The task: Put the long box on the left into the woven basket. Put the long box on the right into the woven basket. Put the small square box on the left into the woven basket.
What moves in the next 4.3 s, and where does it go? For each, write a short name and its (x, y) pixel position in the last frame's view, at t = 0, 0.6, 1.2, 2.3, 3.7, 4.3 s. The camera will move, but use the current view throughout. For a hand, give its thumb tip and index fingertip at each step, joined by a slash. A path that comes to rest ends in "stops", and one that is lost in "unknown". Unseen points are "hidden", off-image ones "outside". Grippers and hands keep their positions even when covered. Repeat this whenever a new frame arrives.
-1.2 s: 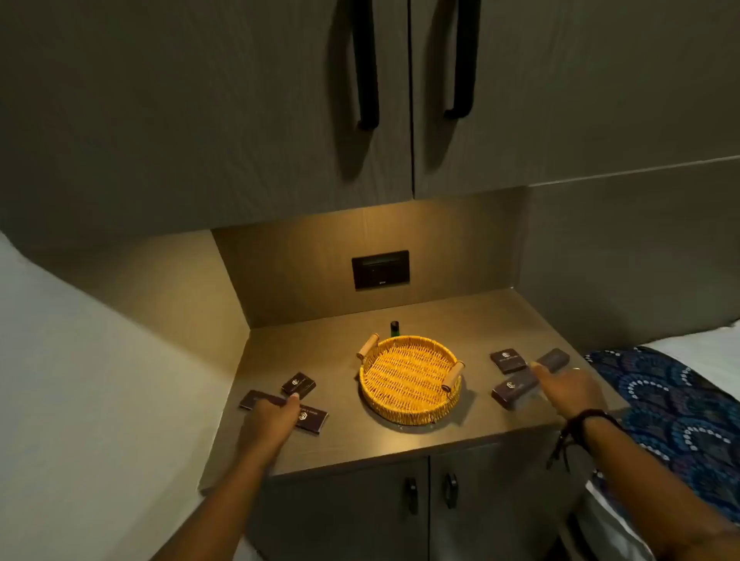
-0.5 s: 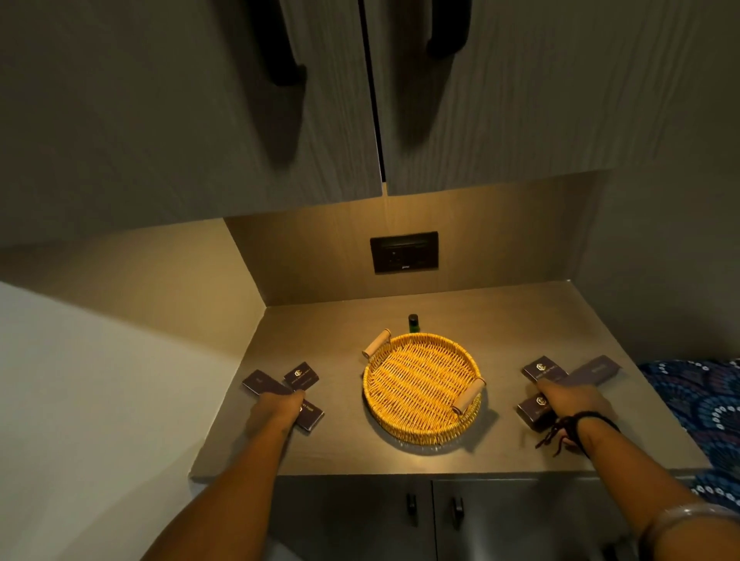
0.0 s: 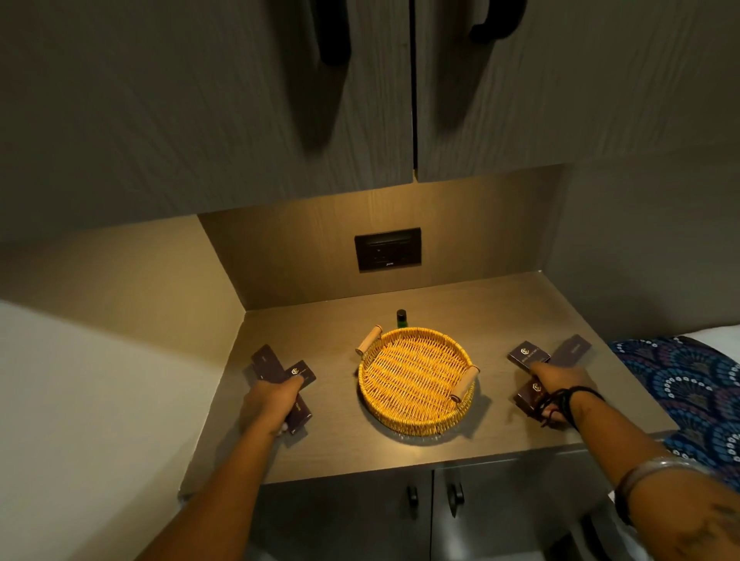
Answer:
long brown box: (281, 387) (402, 339) (406, 353) (398, 355) (391, 348) (391, 348)
long brown box: (553, 374) (462, 344) (444, 364) (446, 368) (438, 374) (438, 374)
small square brown box: (301, 374) (301, 374) (301, 374) (301, 374) (298, 377) (354, 325)
small square brown box: (528, 355) (528, 355) (528, 355) (528, 355) (532, 360) (512, 318)
left hand: (298, 377)/(289, 393) (410, 353)/(389, 347) (403, 361)/(399, 350) (403, 373)/(396, 350) (307, 351)/(295, 372) (378, 329)/(353, 331)
right hand: (529, 369)/(548, 380) (442, 341)/(448, 351) (434, 365)/(440, 365) (431, 373)/(446, 366) (515, 360)/(527, 354) (492, 302)/(505, 308)

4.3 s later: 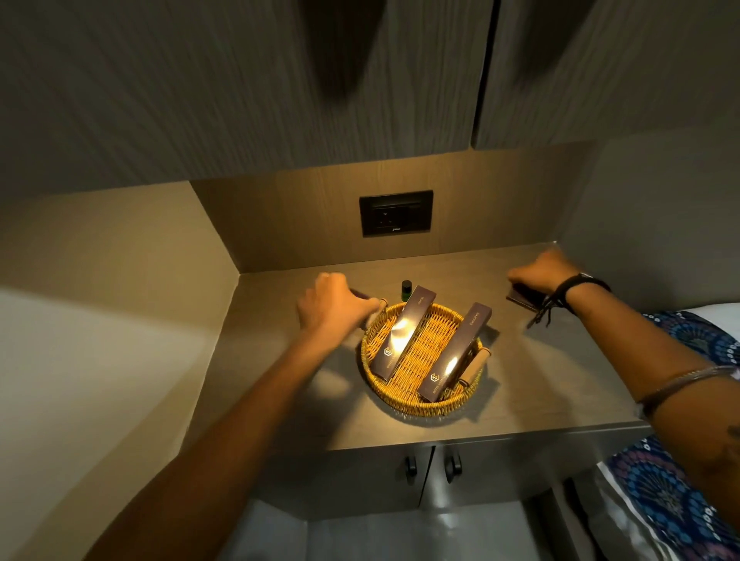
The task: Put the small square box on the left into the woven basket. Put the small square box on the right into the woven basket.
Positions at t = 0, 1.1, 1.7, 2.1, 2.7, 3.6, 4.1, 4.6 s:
small square brown box: (357, 298) hidden (416, 360) stops
small square brown box: (527, 296) hidden (425, 339) stops
small green bottle with black cap: (406, 290) (406, 290) (406, 290) (406, 290) (404, 292) (434, 308) (436, 317) (436, 317)
left hand: (383, 305)/(356, 305) (417, 340)/(409, 331) (389, 327)/(392, 325) (373, 293)/(367, 292) (360, 300)/(346, 281) (382, 303)/(370, 301) (383, 304)/(371, 306) (360, 320)/(360, 326)
right hand: (507, 278)/(520, 285) (424, 306)/(440, 309) (418, 320)/(429, 318) (429, 282)/(436, 286) (401, 291)/(407, 286) (438, 317)/(437, 310) (460, 306)/(473, 311) (464, 336)/(461, 339)

